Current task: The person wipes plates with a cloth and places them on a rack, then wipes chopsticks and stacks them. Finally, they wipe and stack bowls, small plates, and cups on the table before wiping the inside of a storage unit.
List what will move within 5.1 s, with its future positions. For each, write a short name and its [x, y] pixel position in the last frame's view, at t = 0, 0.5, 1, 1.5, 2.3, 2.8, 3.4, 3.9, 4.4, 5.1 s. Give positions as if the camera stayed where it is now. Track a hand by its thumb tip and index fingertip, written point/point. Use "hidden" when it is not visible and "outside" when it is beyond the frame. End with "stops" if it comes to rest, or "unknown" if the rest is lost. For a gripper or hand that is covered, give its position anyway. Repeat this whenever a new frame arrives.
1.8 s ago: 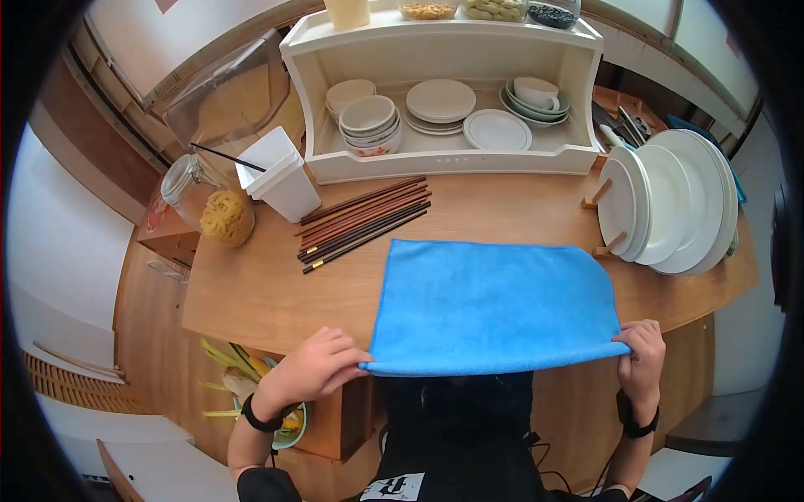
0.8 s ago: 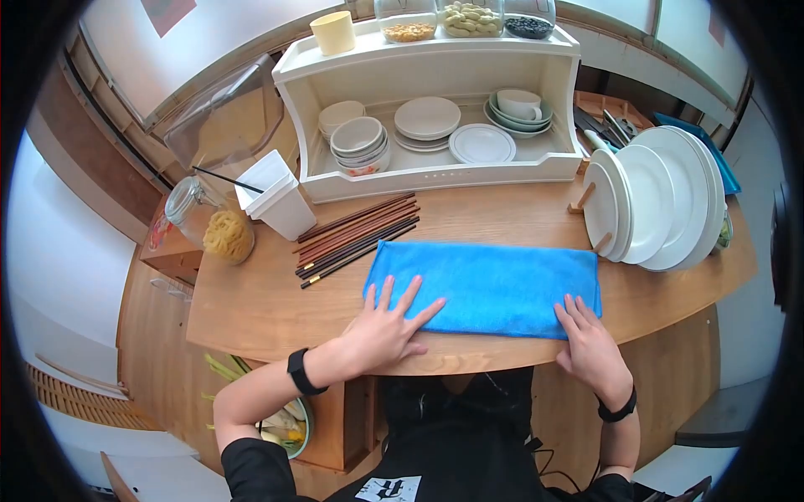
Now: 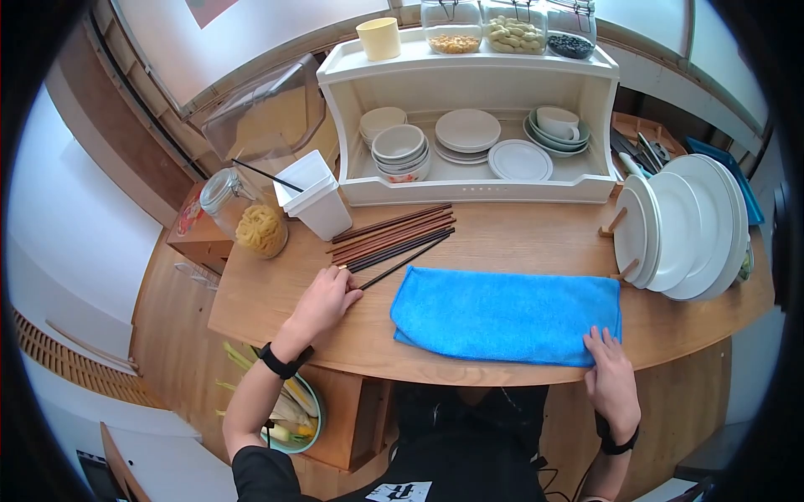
blue cloth: [507, 316] [507, 316] [513, 319] [508, 346] [511, 330] [512, 318] [511, 333] [512, 321] [505, 328] [507, 334]
black chopstick with gold band: [400, 265] [451, 281] [524, 332] stops
left hand: [358, 293]/[349, 285] [385, 294]/[381, 291] [455, 352]/[450, 312] [423, 387]/[428, 358] [451, 350]/[473, 330] [477, 337]/[471, 328] [446, 343]/[441, 331] [433, 338]/[439, 306] [448, 325]/[452, 294] [446, 338]/[443, 320]
right hand: [595, 371]/[590, 339] [594, 366]/[590, 340] [592, 377]/[593, 344] [599, 377]/[595, 367] [561, 357]/[559, 336] [541, 343]/[543, 335] [557, 356]/[553, 346] [560, 354]/[569, 337] [539, 365]/[545, 325] [542, 360]/[543, 352]

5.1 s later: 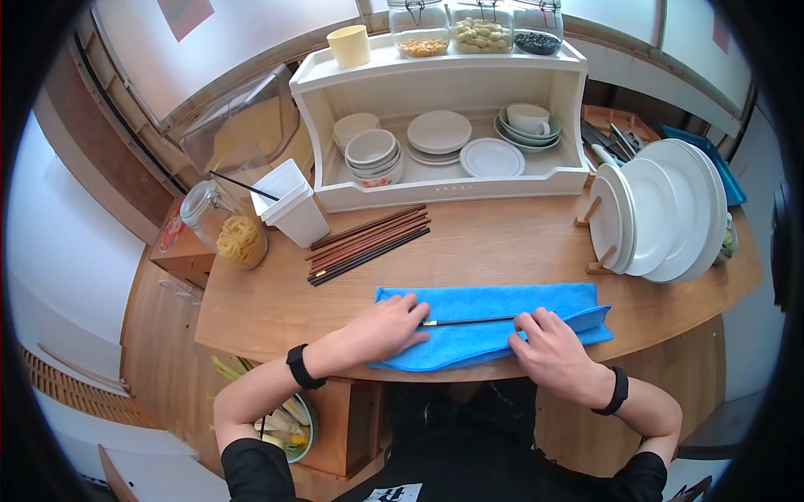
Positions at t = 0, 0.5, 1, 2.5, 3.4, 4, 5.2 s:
blue cloth: [487, 328] [487, 318] [501, 318] [502, 316] [502, 316] [502, 316] [497, 330]
black chopstick with gold band: [485, 320] [450, 333] [422, 343] [256, 191] stops
black chopstick with gold band: [372, 257] [372, 257] [372, 257] [372, 257] [383, 263] [377, 267] [481, 326]
dark brown chopstick: hidden hidden hidden [368, 252] [383, 260] [377, 266] [371, 269]
plain dark chopstick: hidden hidden hidden [369, 254] [385, 265] [379, 268] [376, 270]
left hand: [427, 335]/[422, 318] [470, 349]/[466, 342] [368, 343]/[372, 340] [239, 170]/[223, 162] [368, 277]/[359, 265] [365, 268]/[351, 263] [421, 397]/[429, 347]
right hand: [524, 351]/[524, 342] [494, 352]/[495, 335] [523, 348]/[524, 343] [569, 372]/[566, 340] [533, 364]/[545, 314] unknown

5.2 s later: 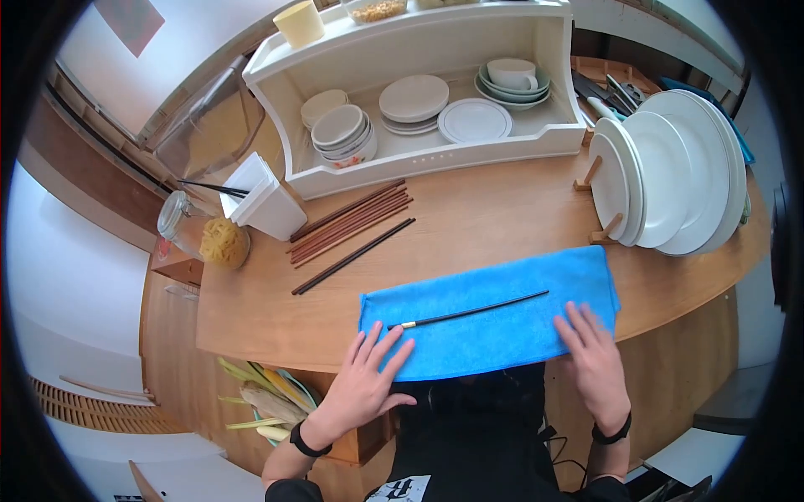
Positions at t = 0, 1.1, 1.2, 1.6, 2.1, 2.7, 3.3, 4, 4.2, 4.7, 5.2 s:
black chopstick with gold band: [471, 312] [471, 312] [471, 312] [471, 312] [471, 312] [471, 312] [471, 312] [487, 220] [492, 220] [490, 339] hidden
left hand: [411, 393]/[413, 340] [444, 360]/[449, 331] [441, 354]/[445, 331] [430, 349]/[440, 330] [390, 337]/[390, 316] [415, 356]/[393, 312] [417, 364]/[398, 342] [439, 219]/[438, 204] [436, 229]/[433, 223] [435, 394]/[437, 345] [411, 357]/[408, 341]
right hand: [561, 365]/[558, 322] [507, 345]/[501, 324] [507, 340]/[501, 322] [481, 346]/[477, 328] [557, 316]/[551, 296] [508, 338]/[519, 267] [533, 346]/[528, 330] [559, 368]/[562, 348] [553, 370]/[552, 347] [545, 363]/[537, 345] [524, 335]/[530, 321]

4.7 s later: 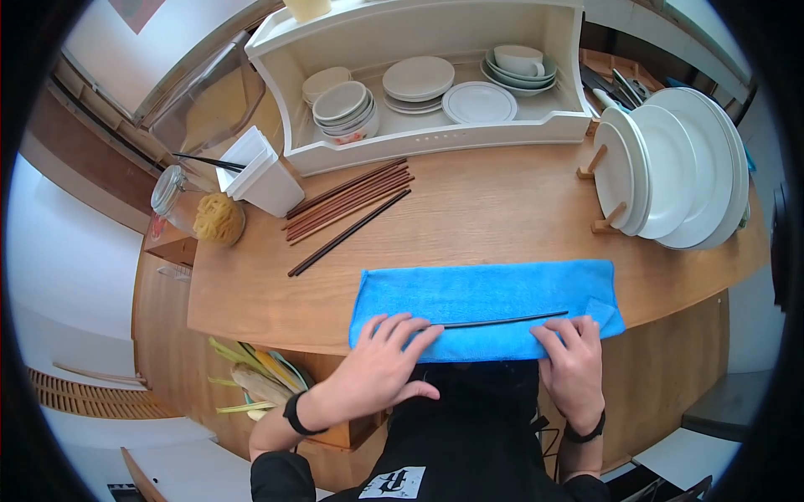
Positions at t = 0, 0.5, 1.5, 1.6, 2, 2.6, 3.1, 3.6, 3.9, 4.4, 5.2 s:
blue cloth: [485, 312] [480, 300] [481, 295] [482, 294] [485, 296] [487, 295] [494, 294] stops
black chopstick with gold band: [490, 323] hidden hidden hidden hidden hidden [281, 291] [216, 263] [163, 205] [221, 144] [217, 160]
left hand: [434, 377]/[437, 327] [409, 339]/[406, 322] [403, 315]/[394, 295] [403, 316]/[398, 302] [396, 318]/[397, 303] [397, 331]/[404, 318] [228, 323]/[228, 320] [255, 344]/[252, 327] [193, 209]/[212, 212] [228, 135]/[219, 130] [401, 336]/[407, 305]
right hand: [545, 349]/[538, 330] [524, 320]/[532, 305] [466, 324]/[459, 305] [456, 331]/[449, 310] [452, 333]/[448, 322] [454, 331]/[450, 323] [474, 328]/[465, 316] [467, 328]/[465, 316] [482, 344]/[484, 298] [524, 342]/[547, 281] [552, 321]/[560, 261]

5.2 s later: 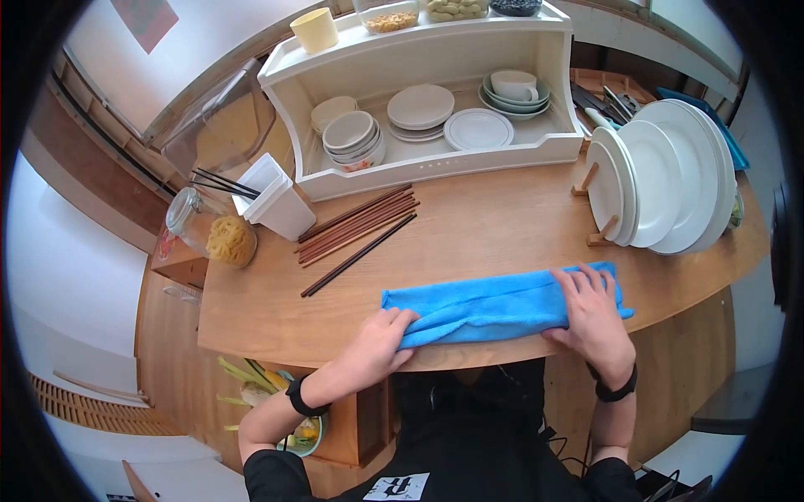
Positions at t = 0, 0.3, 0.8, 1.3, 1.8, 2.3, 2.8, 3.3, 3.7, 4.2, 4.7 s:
blue cloth: [502, 309] [491, 306] [465, 264] [474, 288] [477, 290] [477, 290] [477, 290] [477, 290] [480, 308] [478, 331] [480, 321]
dark brown chopstick: [358, 254] [358, 254] [358, 254] [358, 254] [353, 258] [347, 262] [463, 298] [475, 293] [463, 314] stops
left hand: [412, 350]/[416, 321] [387, 337]/[399, 315] [336, 287]/[358, 272] [352, 332]/[372, 316] [321, 292]/[312, 278] [305, 296]/[297, 293] [392, 316]/[386, 305] [406, 329]/[395, 291] [416, 368]/[390, 310] [371, 367]/[381, 343] [422, 347]/[420, 321]
right hand: [553, 330]/[557, 274] [581, 325]/[578, 286] [601, 278]/[602, 274] [600, 302]/[593, 294] [599, 313]/[589, 301] [583, 319]/[575, 306] [583, 321]/[577, 304] [563, 346]/[574, 306] [577, 353]/[574, 323] [589, 355]/[582, 340] [531, 326]/[532, 305]

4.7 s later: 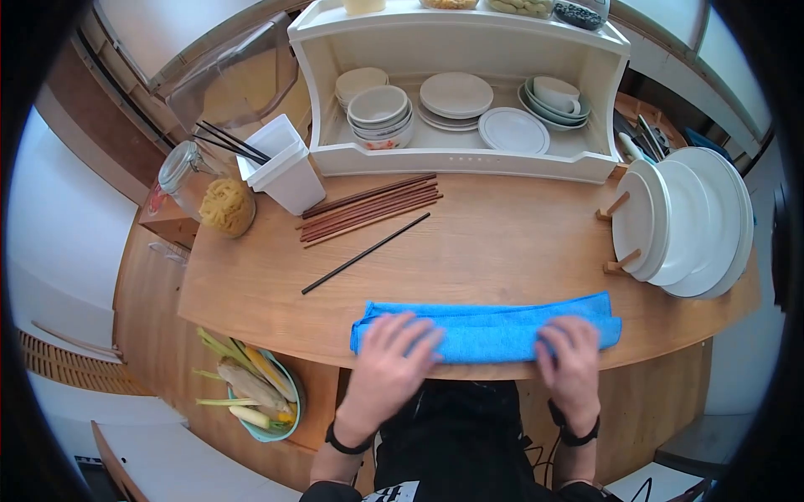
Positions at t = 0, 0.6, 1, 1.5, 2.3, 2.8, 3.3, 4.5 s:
blue cloth: [487, 333] [486, 332] [487, 335] [484, 341] [481, 311] [488, 312] stops
dark brown chopstick: [502, 340] [502, 340] [502, 340] [502, 340] [502, 340] [502, 340] [479, 307] hidden
left hand: [430, 356]/[433, 329] [457, 351]/[459, 331] [417, 350]/[414, 334] [397, 372]/[386, 340] [385, 344]/[392, 325] [394, 366]/[418, 351] [428, 360]/[429, 304] [374, 304]/[383, 298]
right hand: [543, 347]/[549, 328] [514, 351]/[506, 333] [546, 352]/[541, 334] [551, 373]/[580, 309] [582, 327]/[591, 299] [563, 347]/[548, 293] [534, 351]/[507, 292] [466, 383]/[456, 347]

